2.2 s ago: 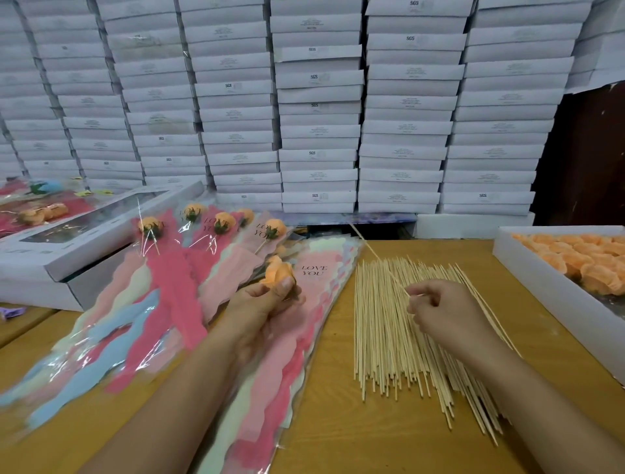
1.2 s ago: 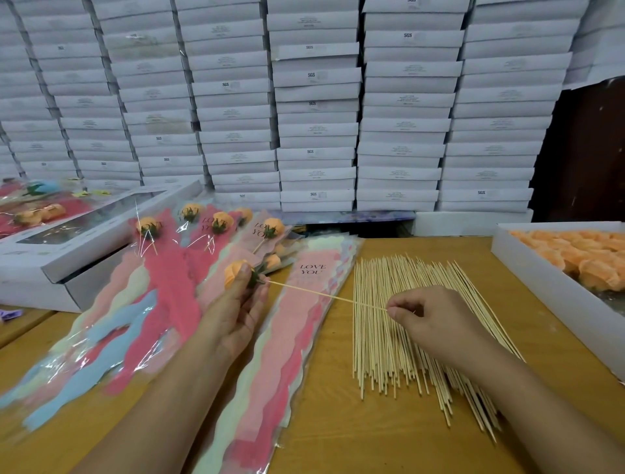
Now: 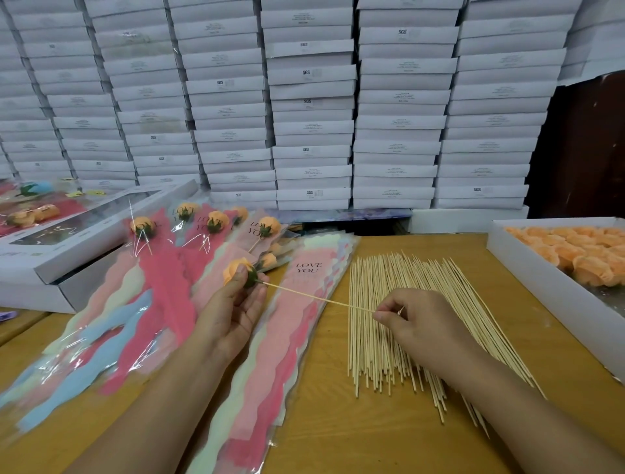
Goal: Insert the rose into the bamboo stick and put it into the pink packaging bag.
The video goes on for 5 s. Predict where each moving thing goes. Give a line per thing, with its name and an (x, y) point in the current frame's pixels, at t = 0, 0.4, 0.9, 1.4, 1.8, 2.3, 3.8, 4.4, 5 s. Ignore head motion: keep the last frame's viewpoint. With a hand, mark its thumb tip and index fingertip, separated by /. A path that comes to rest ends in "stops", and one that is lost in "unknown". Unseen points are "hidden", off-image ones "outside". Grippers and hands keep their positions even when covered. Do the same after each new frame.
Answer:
orange rose head: (239, 272) (265, 278) (243, 271) (245, 262) (319, 180) (329, 175) (338, 170) (300, 205) (319, 191)
thin bamboo stick: (361, 309) (382, 319) (369, 307) (365, 310) (381, 283) (381, 284) (372, 291) (358, 319) (369, 307)
pink packaging bag: (277, 332) (277, 332) (277, 332) (277, 332) (280, 336) (288, 337) (309, 351) (337, 364) (339, 398)
left hand: (250, 270)/(258, 270) (276, 277)/(284, 277) (253, 269)/(259, 271) (251, 260)/(264, 264) (295, 313)/(270, 298) (288, 314)/(272, 304) (304, 311)/(306, 315) (326, 300)/(331, 314) (341, 329)/(345, 341)
right hand: (372, 310)/(374, 317) (362, 307)/(368, 313) (372, 305)/(373, 313) (370, 310)/(366, 324) (384, 293)/(372, 293) (379, 298)/(369, 295) (371, 307)/(359, 307) (353, 328)/(350, 333) (364, 312)/(349, 317)

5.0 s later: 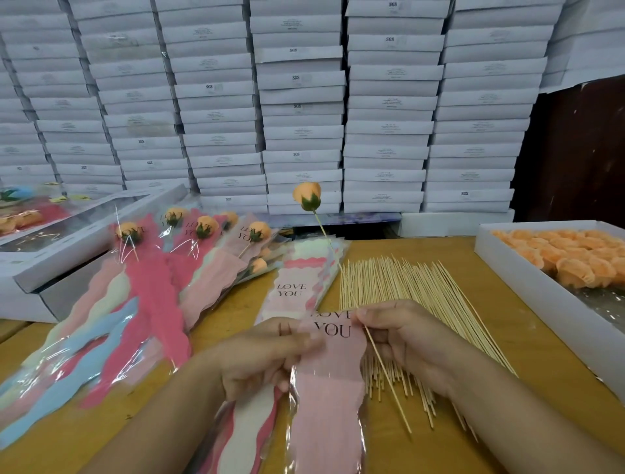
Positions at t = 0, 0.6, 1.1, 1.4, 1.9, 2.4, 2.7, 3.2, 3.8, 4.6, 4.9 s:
orange rose head: (308, 196) (315, 184) (302, 184) (301, 180) (370, 124) (365, 95) (353, 129) (358, 147) (384, 183) (403, 236) (351, 259)
thin bamboo stick: (358, 313) (361, 304) (347, 310) (347, 309) (373, 240) (354, 220) (344, 245) (332, 277) (340, 296) (340, 327) (302, 365)
pink packaging bag: (328, 406) (327, 419) (291, 420) (285, 424) (289, 430) (290, 431) (287, 428) (291, 426) (288, 435) (283, 438) (279, 432)
left hand: (330, 336)/(335, 347) (325, 320)/(317, 334) (306, 310)/(315, 324) (318, 323)/(312, 323) (331, 342)/(296, 333) (329, 347)/(315, 335) (327, 333)/(311, 331) (321, 318)/(320, 316) (329, 336)/(327, 323) (341, 354)/(332, 338) (328, 332)/(326, 329)
right hand: (353, 318)/(339, 323) (358, 315)/(346, 319) (343, 320)/(332, 322) (344, 319)/(333, 322) (366, 252)/(358, 251) (345, 233)/(342, 230) (335, 258)/(331, 256) (324, 284)/(319, 279) (337, 286)/(332, 283) (380, 257)/(372, 244) (339, 278)/(321, 278)

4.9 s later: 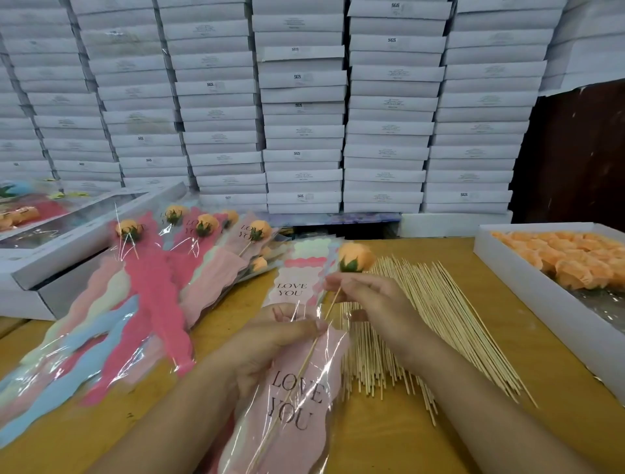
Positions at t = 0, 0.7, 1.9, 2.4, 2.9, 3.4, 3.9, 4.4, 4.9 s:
orange rose head: (354, 258) (358, 283) (316, 332) (310, 334) (295, 371) (293, 374) (288, 337) (362, 271) (352, 248)
thin bamboo stick: (305, 364) (305, 390) (277, 424) (274, 426) (256, 447) (255, 449) (292, 420) (347, 323) (343, 286)
pink packaging bag: (283, 430) (285, 438) (279, 431) (280, 430) (270, 432) (267, 433) (295, 415) (336, 376) (330, 356)
left hand: (331, 331)/(329, 328) (341, 347)/(337, 336) (329, 319)/(328, 318) (320, 314)/(324, 308) (318, 324)/(324, 310) (319, 320)/(322, 308) (290, 285)/(291, 276) (343, 337)/(342, 342) (339, 345)/(339, 349)
right hand: (342, 278)/(324, 277) (364, 260)/(349, 261) (321, 298)/(308, 291) (322, 305)/(314, 289) (313, 324)/(291, 304) (307, 328)/(296, 296) (285, 336)/(286, 331) (353, 272)/(346, 283) (345, 286)/(336, 286)

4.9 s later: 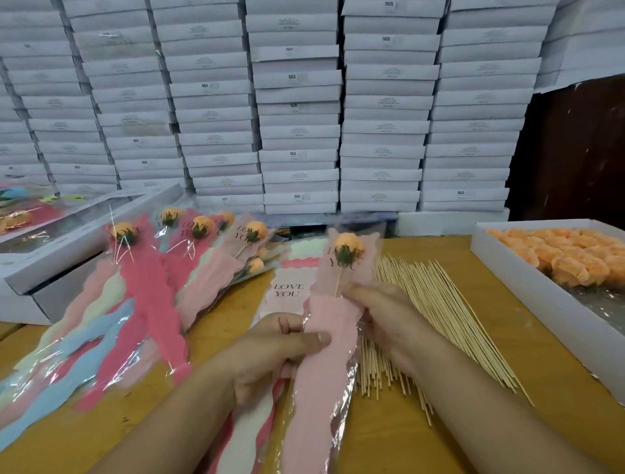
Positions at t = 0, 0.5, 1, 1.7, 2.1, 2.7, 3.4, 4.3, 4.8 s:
orange rose head: (347, 248) (336, 232) (349, 216) (349, 191) (353, 182) (342, 172) (240, 209) (242, 218) (242, 218)
thin bamboo stick: (338, 286) (335, 270) (344, 250) (344, 221) (349, 213) (336, 200) (231, 230) (233, 235) (233, 235)
pink packaging bag: (325, 357) (333, 344) (334, 329) (338, 308) (342, 295) (324, 270) (205, 284) stops
left hand: (334, 346)/(334, 350) (338, 337)/(337, 343) (339, 345)/(341, 348) (338, 348)/(327, 347) (341, 350)/(339, 342) (314, 330)/(310, 328) (189, 306)/(193, 286) (293, 322)/(292, 294) (293, 326)/(299, 305)
right hand: (340, 286)/(332, 287) (332, 301)/(326, 296) (331, 300)/(324, 293) (334, 299)/(327, 291) (335, 300)/(331, 291) (340, 281)/(337, 273) (348, 287)/(343, 273) (350, 292)/(343, 277) (512, 248)/(502, 233)

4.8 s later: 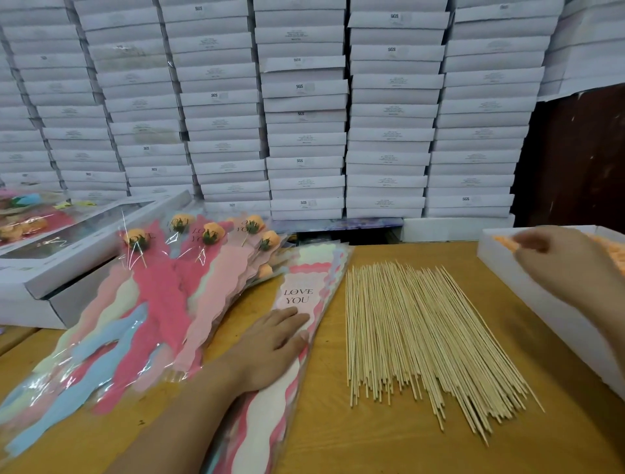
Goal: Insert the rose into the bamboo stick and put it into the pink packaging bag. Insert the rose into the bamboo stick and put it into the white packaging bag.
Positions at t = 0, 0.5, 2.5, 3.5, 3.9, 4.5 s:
orange rose head: hidden hidden (591, 279) (324, 331) (314, 305) (297, 296)
left hand: (304, 331)/(308, 310) (303, 330)/(308, 310) (302, 330)/(308, 310) (338, 343)/(342, 338) (323, 324)/(320, 307) (306, 304)/(308, 311)
right hand: (520, 254)/(510, 240) (594, 265)/(602, 265) (569, 277)/(580, 276) (330, 326)/(327, 325) (392, 311)/(404, 293) (408, 331)/(413, 324)

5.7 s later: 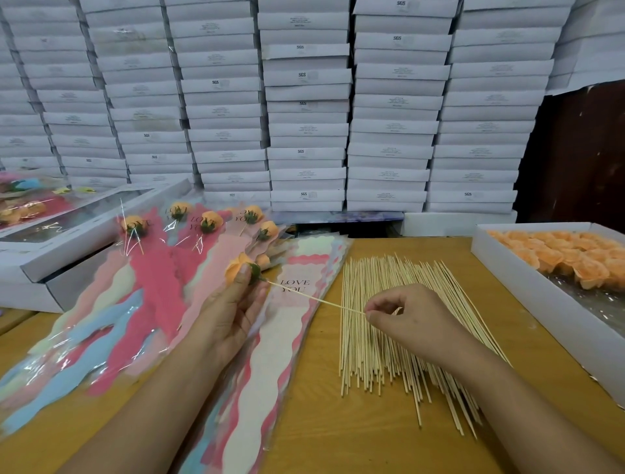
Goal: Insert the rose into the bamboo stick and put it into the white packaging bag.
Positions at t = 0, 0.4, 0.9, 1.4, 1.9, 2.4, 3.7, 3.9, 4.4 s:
thin bamboo stick: (363, 313) (363, 318) (359, 312) (360, 311) (358, 310) (357, 307) (355, 314) (356, 313) (347, 349)
right hand: (364, 310)/(361, 316) (362, 312)/(359, 321) (356, 317)/(365, 320) (365, 306)/(367, 321) (359, 307)/(359, 312) (357, 309)/(367, 314) (358, 313)/(359, 324) (361, 310)/(360, 326) (346, 357)/(342, 366)

